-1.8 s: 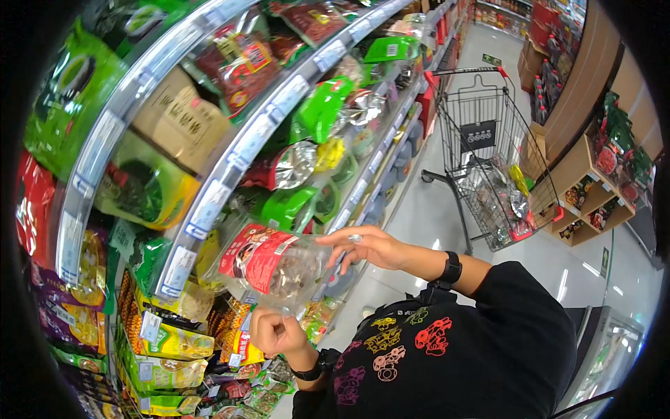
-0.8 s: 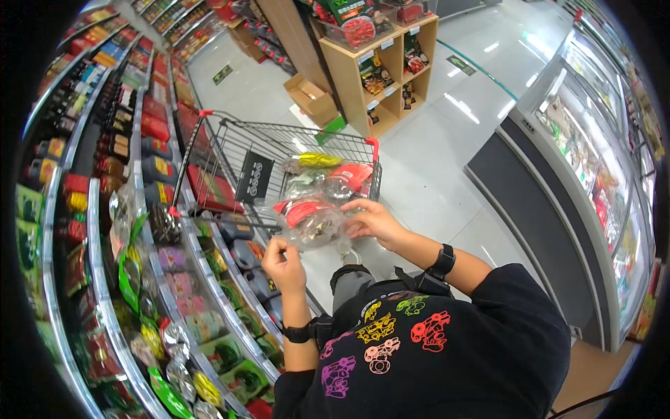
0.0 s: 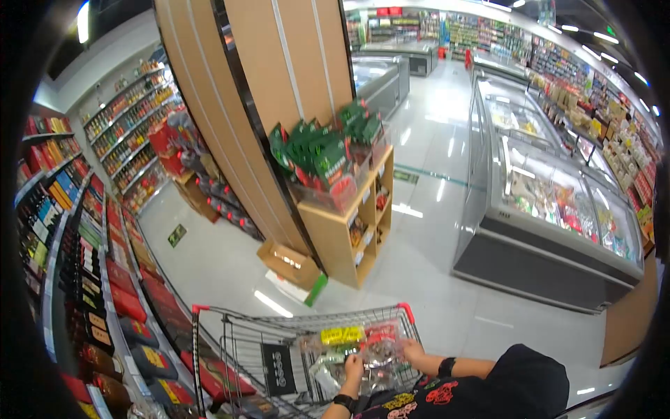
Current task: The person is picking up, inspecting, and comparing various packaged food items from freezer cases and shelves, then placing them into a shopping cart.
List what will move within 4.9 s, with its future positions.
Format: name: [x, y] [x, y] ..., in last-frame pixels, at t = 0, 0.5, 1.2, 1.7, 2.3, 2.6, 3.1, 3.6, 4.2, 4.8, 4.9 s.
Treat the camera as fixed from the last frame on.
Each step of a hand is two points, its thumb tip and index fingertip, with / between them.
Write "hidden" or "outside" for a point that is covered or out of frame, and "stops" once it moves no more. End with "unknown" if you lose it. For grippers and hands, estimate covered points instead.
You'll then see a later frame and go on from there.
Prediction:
left hand: [361, 356]/[362, 360] [359, 357]/[363, 358] outside outside unknown
right hand: [400, 344]/[397, 342] [397, 348]/[398, 339] [440, 381]/[433, 377] outside unknown

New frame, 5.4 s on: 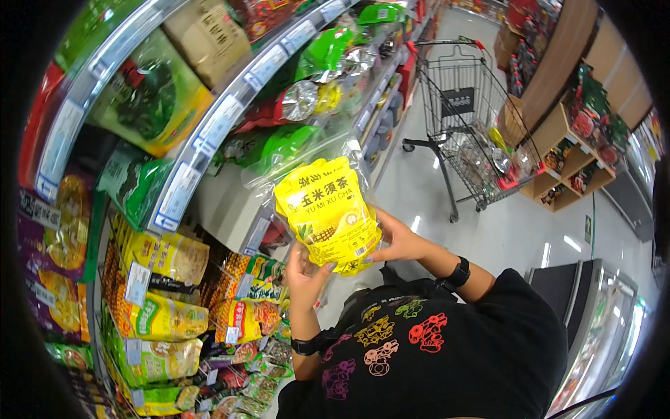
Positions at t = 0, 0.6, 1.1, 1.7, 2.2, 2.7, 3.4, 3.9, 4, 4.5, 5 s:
yellow corn silk tea bag: [325, 209] [384, 196] [412, 195] [470, 201] [498, 183] [499, 184] [491, 148] [479, 163] [477, 164] [477, 153] [468, 139]
left hand: [333, 264]/[309, 233] [387, 242]/[375, 211] [415, 236]/[407, 204] [470, 227]/[472, 199] [509, 192]/[501, 183] [509, 177]/[496, 177] [498, 127]/[488, 138] [480, 142]/[474, 152] [477, 141]/[471, 151] [487, 138]/[485, 143] [455, 184]/[458, 188]
right hand: [369, 261]/[357, 206] [418, 252]/[420, 202] [444, 249]/[449, 204] [487, 250]/[504, 219] [530, 203]/[531, 189] [536, 179]/[531, 176] [511, 128]/[514, 134] [495, 154]/[496, 156] [495, 158]/[495, 160] [508, 156]/[505, 159] [519, 172]/[518, 169]

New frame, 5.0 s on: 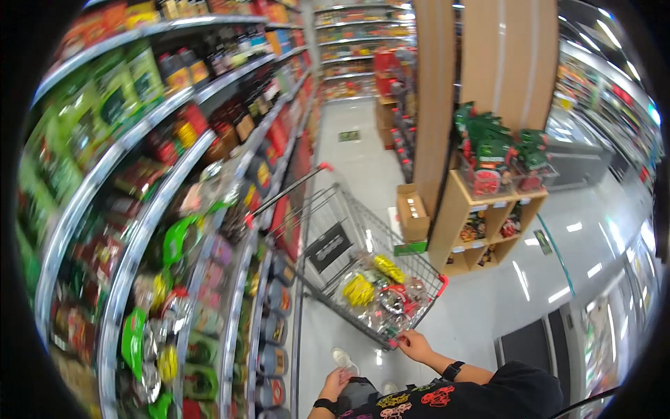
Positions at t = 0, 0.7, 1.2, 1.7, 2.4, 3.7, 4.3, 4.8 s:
green tea pouch: [157, 410] [157, 410] [157, 410] [161, 412] outside outside outside outside
left hand: [341, 368]/[347, 368] outside outside outside outside outside outside outside
right hand: [401, 343]/[399, 337] outside outside [175, 402]/[177, 402] outside outside outside outside

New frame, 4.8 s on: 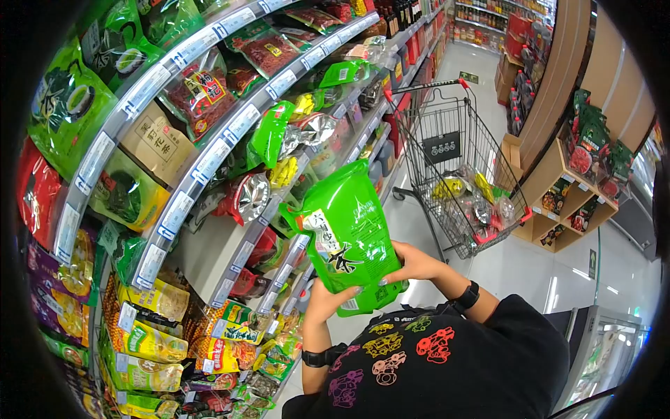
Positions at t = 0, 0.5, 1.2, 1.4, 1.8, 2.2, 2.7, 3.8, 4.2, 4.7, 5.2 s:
green tea pouch: [349, 239] [352, 241] [365, 242] [389, 235] [437, 244] [455, 241] [472, 194] [472, 205] [474, 188] stops
left hand: [359, 291]/[351, 267] [363, 289]/[355, 266] [380, 283]/[377, 271] [406, 271]/[403, 257] [455, 251]/[452, 246] [472, 230]/[470, 234] [479, 167]/[477, 173] [471, 183]/[466, 186] [482, 189]/[475, 189] [420, 250]/[424, 252] [284, 245]/[294, 240]
right hand: [385, 282]/[371, 249] [389, 281]/[374, 249] [407, 277]/[393, 248] [431, 268]/[421, 241] [479, 248]/[468, 239] [494, 229]/[484, 231] [495, 174]/[489, 176] [484, 190]/[486, 193] [498, 206]/[495, 205] [458, 240]/[452, 240] [346, 230]/[340, 230]

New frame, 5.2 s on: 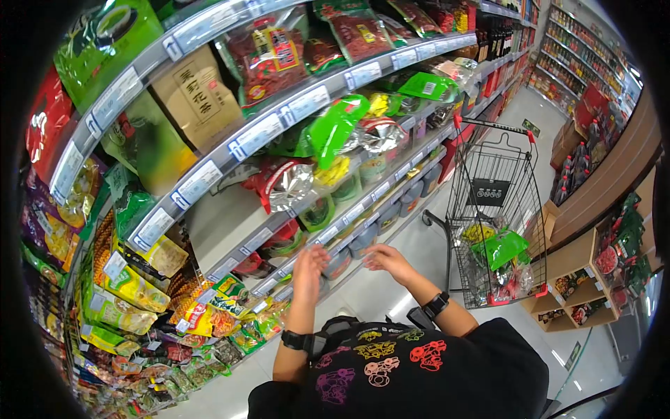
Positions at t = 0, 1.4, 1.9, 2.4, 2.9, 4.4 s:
red tea pouch with silver bottom: [281, 184] [260, 217] [262, 237] [362, 259] [487, 273] [514, 251]
left hand: [307, 251]/[319, 247] [252, 255]/[261, 267] [271, 294]/[289, 302] [394, 331]/[405, 326] [481, 324]/[488, 304] [505, 248]/[501, 243]
right hand: [375, 255]/[368, 252] [294, 205]/[281, 209] [304, 230]/[292, 228] [435, 281]/[412, 263] [521, 316]/[513, 290] [508, 273]/[505, 276]

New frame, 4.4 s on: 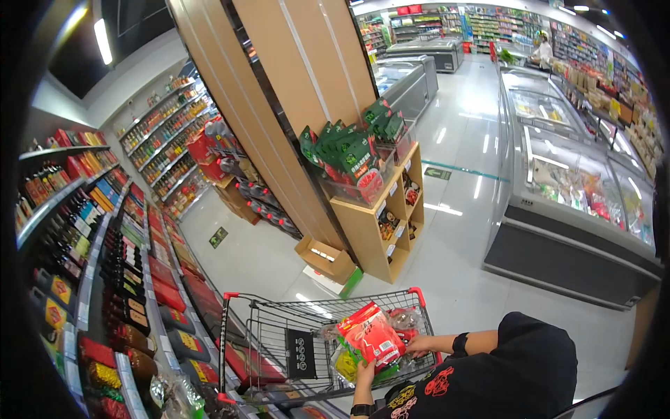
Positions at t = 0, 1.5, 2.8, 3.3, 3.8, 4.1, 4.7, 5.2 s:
green tea pouch: hidden hidden hidden outside [440, 346] [406, 340] [386, 339] [388, 341]

